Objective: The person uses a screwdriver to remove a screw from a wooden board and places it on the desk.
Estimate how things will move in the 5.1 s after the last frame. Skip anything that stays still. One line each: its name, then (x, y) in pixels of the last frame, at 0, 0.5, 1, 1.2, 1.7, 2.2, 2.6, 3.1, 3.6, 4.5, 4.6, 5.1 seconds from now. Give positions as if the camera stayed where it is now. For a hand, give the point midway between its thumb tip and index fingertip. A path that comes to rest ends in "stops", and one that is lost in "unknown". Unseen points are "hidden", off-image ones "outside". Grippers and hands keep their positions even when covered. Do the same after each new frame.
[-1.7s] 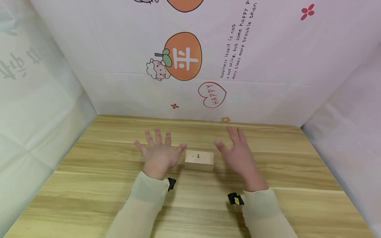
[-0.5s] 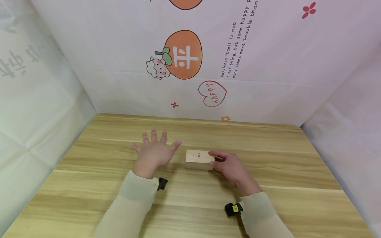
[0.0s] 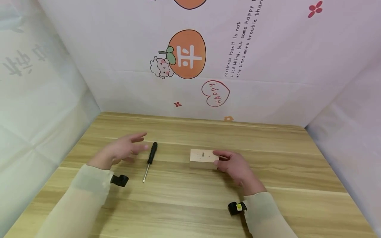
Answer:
black-handled screwdriver: (151, 159) (151, 159) (150, 160) (150, 159) (156, 154) (164, 144) (174, 142) (183, 137) (191, 133) (200, 136) (200, 137) (202, 139)
left hand: (152, 139) (157, 143) (159, 149) (159, 148) (163, 140) (169, 129) (178, 127) (184, 120) (190, 117) (202, 124) (203, 125) (210, 130)

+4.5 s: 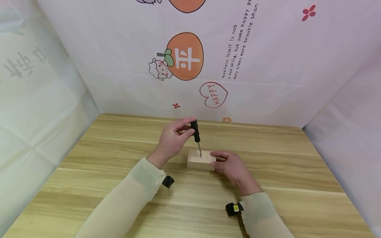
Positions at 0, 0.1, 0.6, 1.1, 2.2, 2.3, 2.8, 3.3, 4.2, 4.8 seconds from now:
black-handled screwdriver: (197, 136) (197, 137) (199, 139) (203, 139) (203, 140) (202, 140) (202, 139) (202, 140) stops
left hand: (200, 124) (201, 126) (207, 131) (210, 130) (213, 132) (212, 132) (212, 131) (212, 132) (213, 132) (214, 136)

